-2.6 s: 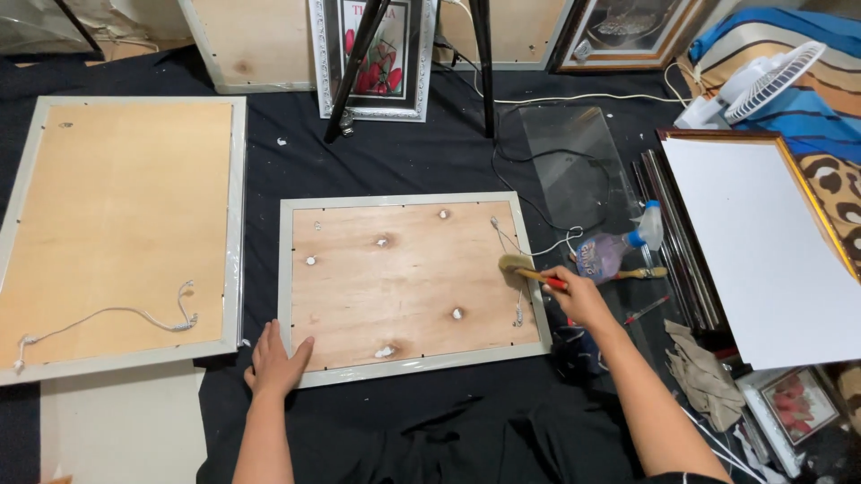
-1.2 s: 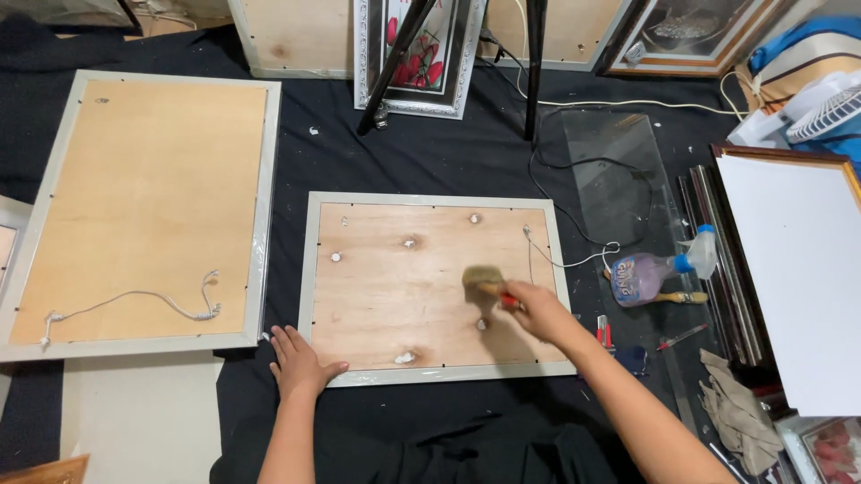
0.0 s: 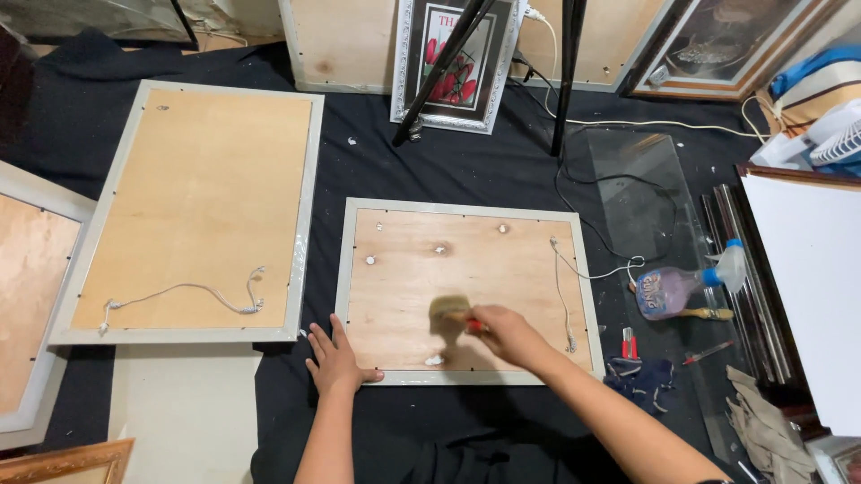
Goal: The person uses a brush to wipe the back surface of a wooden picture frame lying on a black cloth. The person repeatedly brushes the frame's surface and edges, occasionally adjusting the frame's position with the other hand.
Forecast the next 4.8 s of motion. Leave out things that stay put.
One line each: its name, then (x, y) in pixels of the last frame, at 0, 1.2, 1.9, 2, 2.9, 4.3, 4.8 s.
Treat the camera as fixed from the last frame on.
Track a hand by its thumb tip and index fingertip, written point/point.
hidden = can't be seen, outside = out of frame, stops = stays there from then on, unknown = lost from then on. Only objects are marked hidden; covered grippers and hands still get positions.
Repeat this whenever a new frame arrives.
wide paintbrush with red-tipped handle: (459, 317) (393, 307) (368, 224) (374, 184) (376, 363) (362, 351) (616, 295)
left hand: (382, 375)/(329, 318) (323, 313)/(332, 319) (310, 313)/(335, 316) (308, 313)/(334, 316) (317, 327)/(319, 332) (312, 330)/(326, 340) (332, 315)/(329, 323)
right hand: (471, 331)/(468, 325) (403, 323)/(400, 312) (374, 209)/(379, 204) (378, 190)/(379, 181) (393, 354)/(391, 340) (368, 341)/(372, 333) (615, 294)/(617, 291)

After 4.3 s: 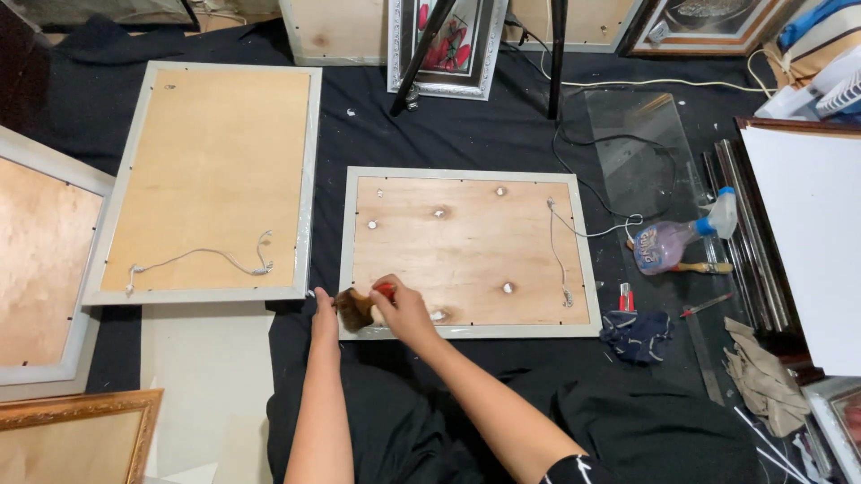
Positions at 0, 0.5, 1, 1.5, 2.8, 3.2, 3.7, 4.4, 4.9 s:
wide paintbrush with red-tipped handle: (365, 302) (610, 247) (416, 259) (473, 232) (508, 180) (556, 167) (367, 198) (350, 200) (355, 208)
left hand: (317, 285)/(333, 298) (335, 272)/(335, 283) (332, 266)/(337, 272) (350, 269)/(340, 269) (362, 282)/(330, 271) (365, 279)/(331, 269) (354, 273)/(327, 252) (352, 201)/(352, 199) (359, 210)/(359, 223)
right hand: (370, 293)/(373, 287) (609, 246)/(612, 243) (416, 266)/(415, 255) (495, 218)/(496, 218) (530, 166)/(532, 168) (557, 162)/(562, 160) (363, 198)/(374, 203) (567, 310)/(567, 318) (549, 298)/(547, 295)

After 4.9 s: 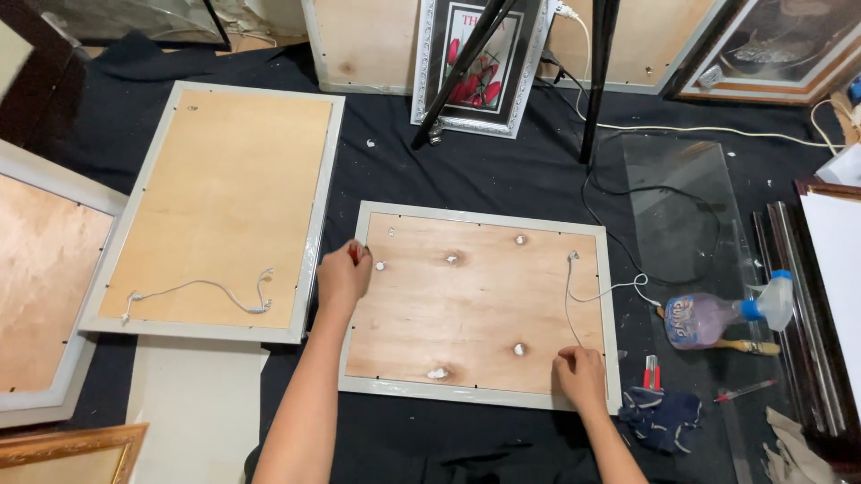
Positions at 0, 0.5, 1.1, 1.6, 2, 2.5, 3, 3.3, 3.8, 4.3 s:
wide paintbrush with red-tipped handle: (358, 251) (363, 249) (360, 223) (341, 311) (336, 357) (334, 361) (374, 213) (369, 236) (339, 329) (372, 223)
left hand: (361, 253)/(359, 268) (366, 228)/(359, 256) (358, 219)/(359, 225) (344, 304)/(330, 305) (341, 343)/(330, 341) (344, 351)/(332, 353) (378, 200)/(374, 207) (373, 228)/(362, 242) (347, 326)/(335, 331) (375, 214)/(367, 218)

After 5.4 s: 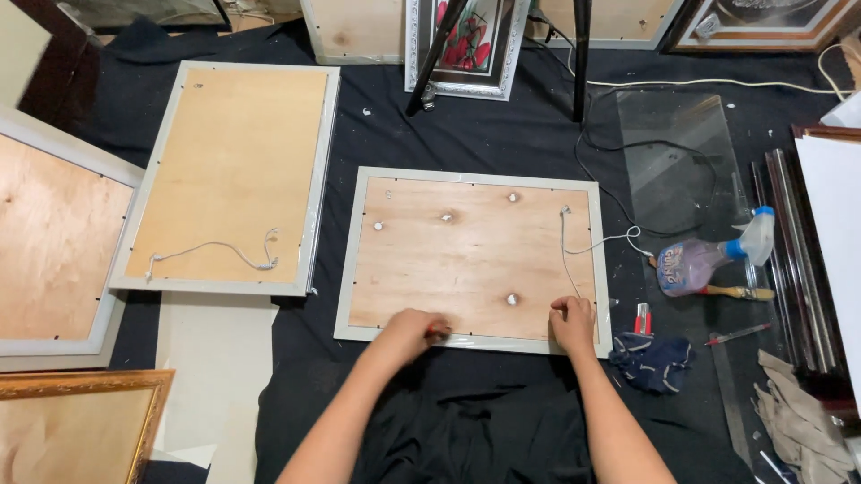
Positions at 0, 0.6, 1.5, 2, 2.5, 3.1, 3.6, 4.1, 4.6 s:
wide paintbrush with red-tipped handle: (437, 333) (560, 341) (623, 331) (465, 325) (383, 315) (588, 308) (580, 266) (573, 204) (581, 185)
left hand: (438, 337)/(446, 329) (558, 348)/(564, 339) (625, 340)/(629, 328) (467, 333)/(471, 324) (377, 320)/(389, 313) (600, 309)/(590, 303) (596, 265)/(576, 266) (586, 204)/(567, 209) (592, 183)/(575, 184)
right hand: (551, 310)/(554, 305) (597, 285)/(594, 277) (641, 293)/(638, 286) (626, 290)/(625, 283) (618, 290)/(617, 283) (650, 283)/(648, 276) (640, 278)/(639, 272) (631, 277)/(630, 271) (625, 275)/(624, 269)

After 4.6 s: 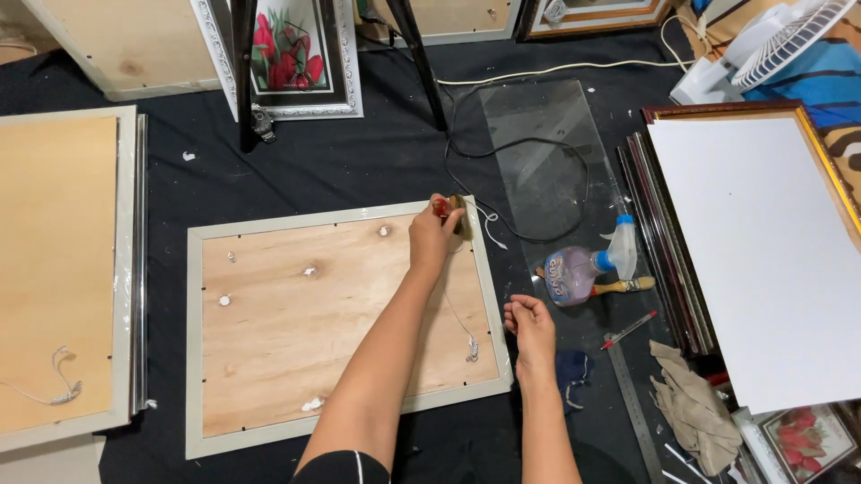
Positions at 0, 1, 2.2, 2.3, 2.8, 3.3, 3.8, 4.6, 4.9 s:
wide paintbrush with red-tipped handle: (453, 214) (458, 200) (286, 223) (324, 222) (277, 237) (209, 241) (400, 215) (215, 240) (189, 239)
left hand: (463, 210)/(448, 213) (466, 208)/(461, 201) (276, 235)/(289, 222) (319, 232)/(330, 220) (280, 246)/(280, 237) (188, 249)/(207, 241) (393, 227)/(404, 212) (212, 241)/(217, 247) (195, 236)/(190, 247)
right hand: (514, 305)/(513, 298) (518, 305)/(515, 298) (501, 307)/(499, 298) stops

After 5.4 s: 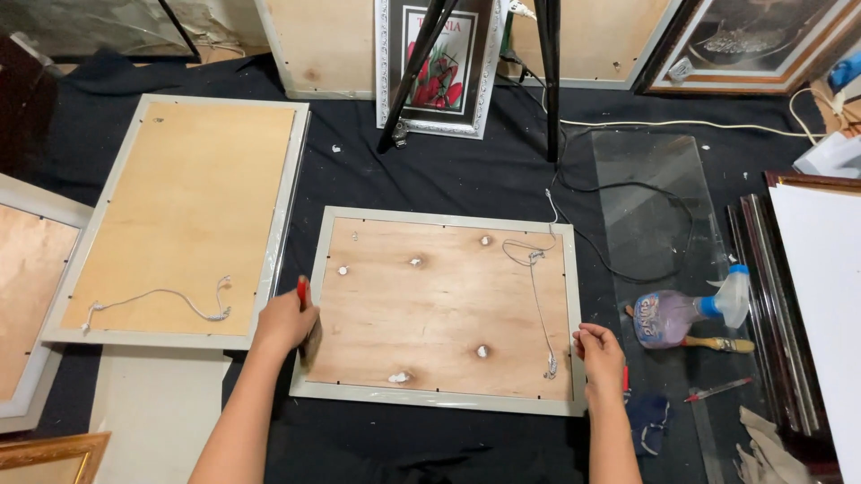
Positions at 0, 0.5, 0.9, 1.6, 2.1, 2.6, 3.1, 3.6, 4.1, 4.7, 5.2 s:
wide paintbrush with red-tipped handle: (308, 323) (332, 234) (304, 371) (437, 377) (403, 369) (544, 365) (551, 327) (385, 312) (484, 285) (437, 259) (424, 232)
left hand: (314, 306)/(304, 318) (333, 225)/(325, 240) (311, 374)/(303, 370) (357, 350)/(349, 340) (316, 335)/(309, 339) (320, 332)/(309, 335) (311, 327)/(308, 332) (292, 317)/(302, 319) (340, 331)/(307, 317) (338, 327)/(294, 317) (340, 327)/(294, 317)
right hand: (584, 333)/(581, 327) (578, 336)/(573, 331) (571, 339)/(567, 332) (426, 376)/(434, 380) (404, 365)/(406, 356) (535, 367)/(537, 366) (544, 323)/(547, 320) (378, 315)/(380, 310) (483, 280)/(493, 280) (433, 263)/(439, 259) (425, 226)/(435, 240)

